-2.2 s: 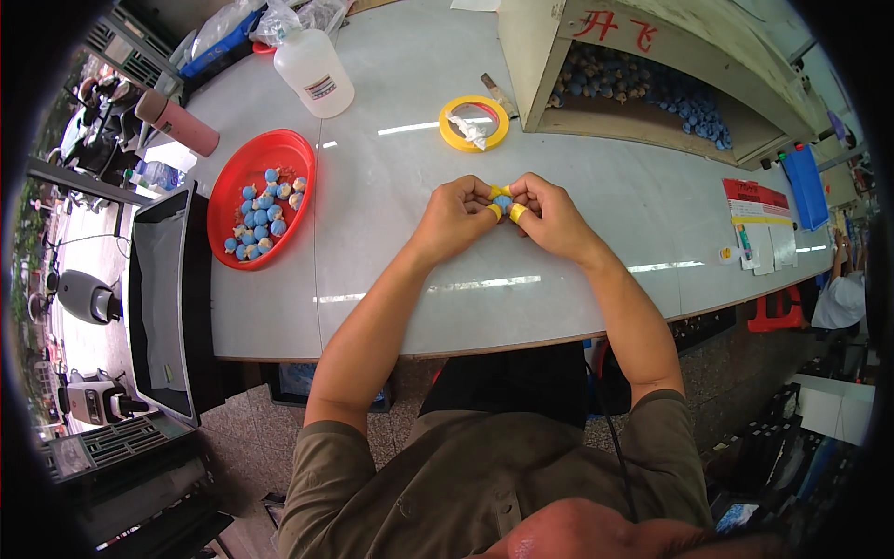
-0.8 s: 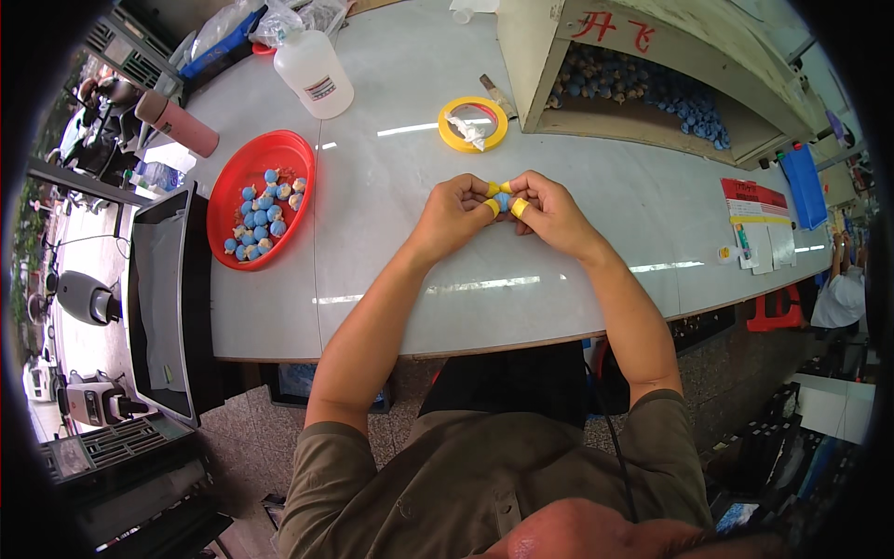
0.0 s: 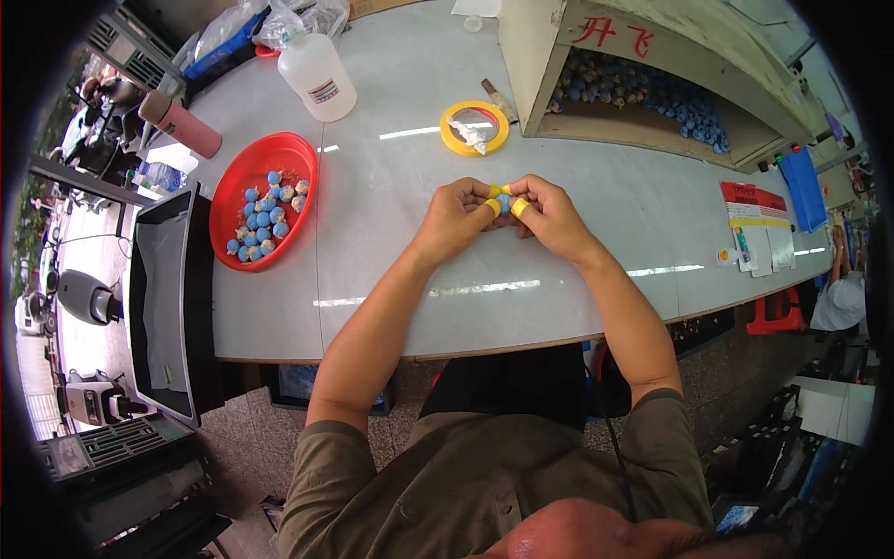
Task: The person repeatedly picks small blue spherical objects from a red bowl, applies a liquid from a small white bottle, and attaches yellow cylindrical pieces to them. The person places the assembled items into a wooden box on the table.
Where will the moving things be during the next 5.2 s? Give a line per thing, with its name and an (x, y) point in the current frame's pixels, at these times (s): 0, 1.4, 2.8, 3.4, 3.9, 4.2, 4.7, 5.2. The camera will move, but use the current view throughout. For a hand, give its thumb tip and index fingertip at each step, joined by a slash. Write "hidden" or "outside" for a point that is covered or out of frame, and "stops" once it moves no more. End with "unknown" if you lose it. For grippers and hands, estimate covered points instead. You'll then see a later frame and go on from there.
blue round toy head: (503, 203) (503, 202) (500, 199) (497, 196) (301, 170) hidden hidden hidden
left hand: (496, 203)/(496, 198) (496, 207)/(493, 202) (487, 195)/(492, 185) (485, 184)/(497, 189) (293, 174)/(310, 150) (365, 143)/(389, 129) (487, 192)/(491, 186) (500, 200)/(500, 186)
right hand: (511, 201)/(506, 199) (513, 208)/(506, 199) (509, 203)/(502, 193) (503, 205)/(504, 197) (518, 192)/(515, 185) (529, 181)/(526, 174) (589, 112)/(592, 95) (547, 177)/(549, 139)

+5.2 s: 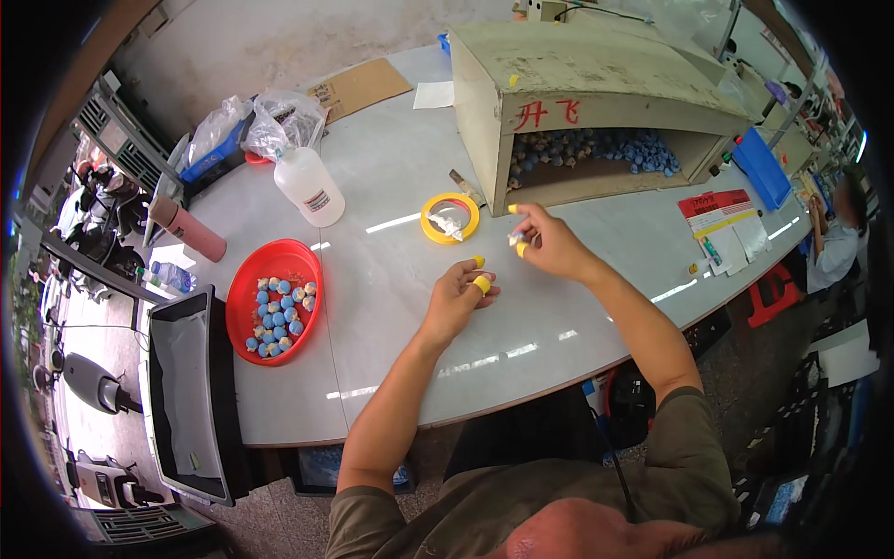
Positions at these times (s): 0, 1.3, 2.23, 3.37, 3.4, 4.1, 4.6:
blue round toy head: (517, 239) (497, 293) stops
small white glue bottle: (698, 266) (690, 263) (534, 270) (527, 302) stops
left hand: (483, 278)/(481, 265) (495, 299)/(495, 283) (489, 293)/(488, 282) stops
right hand: (520, 248)/(516, 213) (683, 266)/(694, 268) (523, 280)/(524, 256) (512, 310)/(518, 292) stops

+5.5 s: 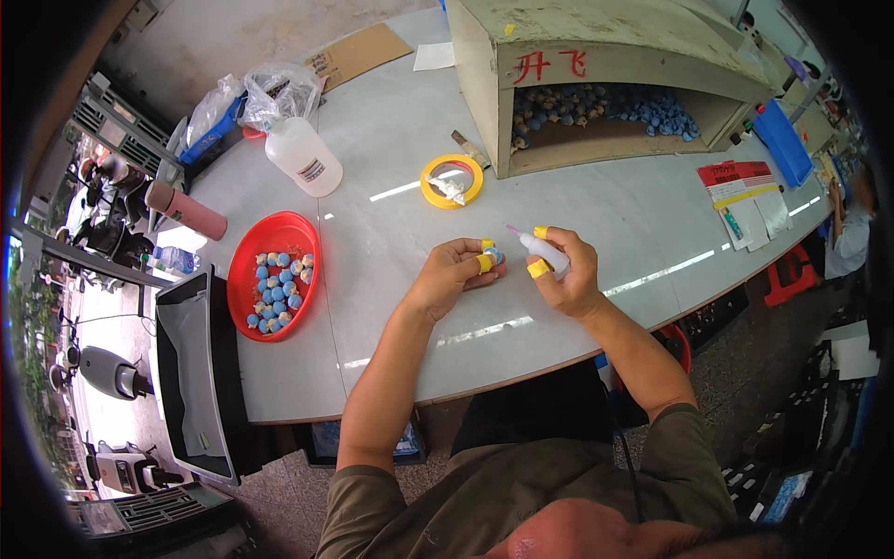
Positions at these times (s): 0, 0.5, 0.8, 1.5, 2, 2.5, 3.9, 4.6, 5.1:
blue round toy head: (493, 256) (492, 250) (489, 253) (492, 256) (470, 236) (465, 232) (486, 236) (483, 234) (495, 235)
small white glue bottle: (546, 253) (704, 227) (718, 237) stops
small blue cap piece: hidden hidden hidden hidden (553, 165) (473, 231) (488, 232) (485, 230) hidden
left hand: (488, 256)/(493, 249) (483, 250)/(492, 244) (483, 253)/(488, 246) (489, 257)/(491, 247) (466, 238)/(464, 231) (459, 236)/(460, 227) (475, 237)/(475, 226) (475, 234)/(476, 225) (481, 223)/(488, 233)
right hand: (535, 257)/(541, 235) (693, 225)/(701, 221) (707, 235)/(719, 234) (655, 134)/(656, 124) (554, 165)/(552, 154) (483, 239)/(478, 223) (497, 237)/(488, 214) (495, 229)/(491, 221) (494, 220)/(506, 233)

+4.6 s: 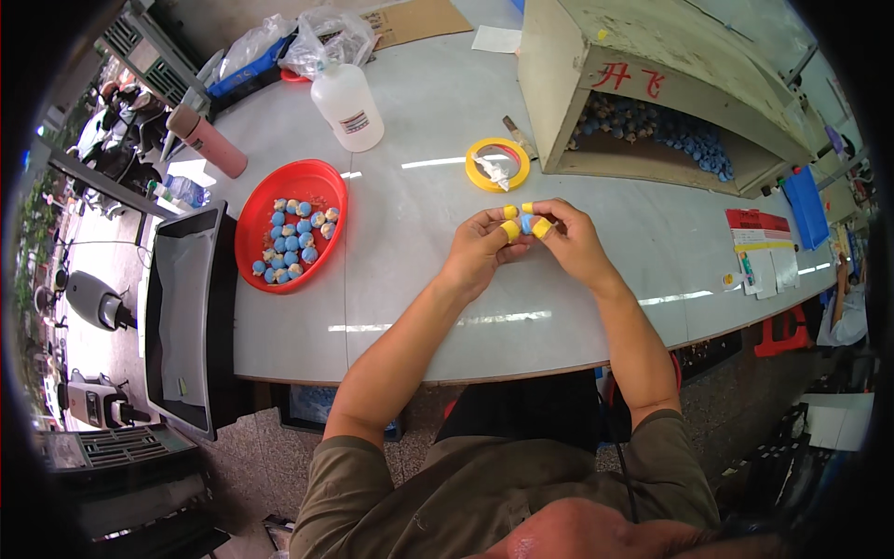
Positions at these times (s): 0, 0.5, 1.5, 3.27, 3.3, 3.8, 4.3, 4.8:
left hand: (516, 223)/(517, 214) (523, 214)/(526, 226) (536, 223)/(537, 232) (517, 216)/(515, 215) (516, 216)/(514, 216) (514, 229)/(518, 222) stops
right hand: (537, 223)/(534, 214) (537, 214)/(544, 229) (551, 217)/(552, 236) (538, 220)/(534, 218) (538, 221)/(534, 218) (534, 229)/(531, 224) (530, 236)/(531, 231) (530, 232)/(526, 229)

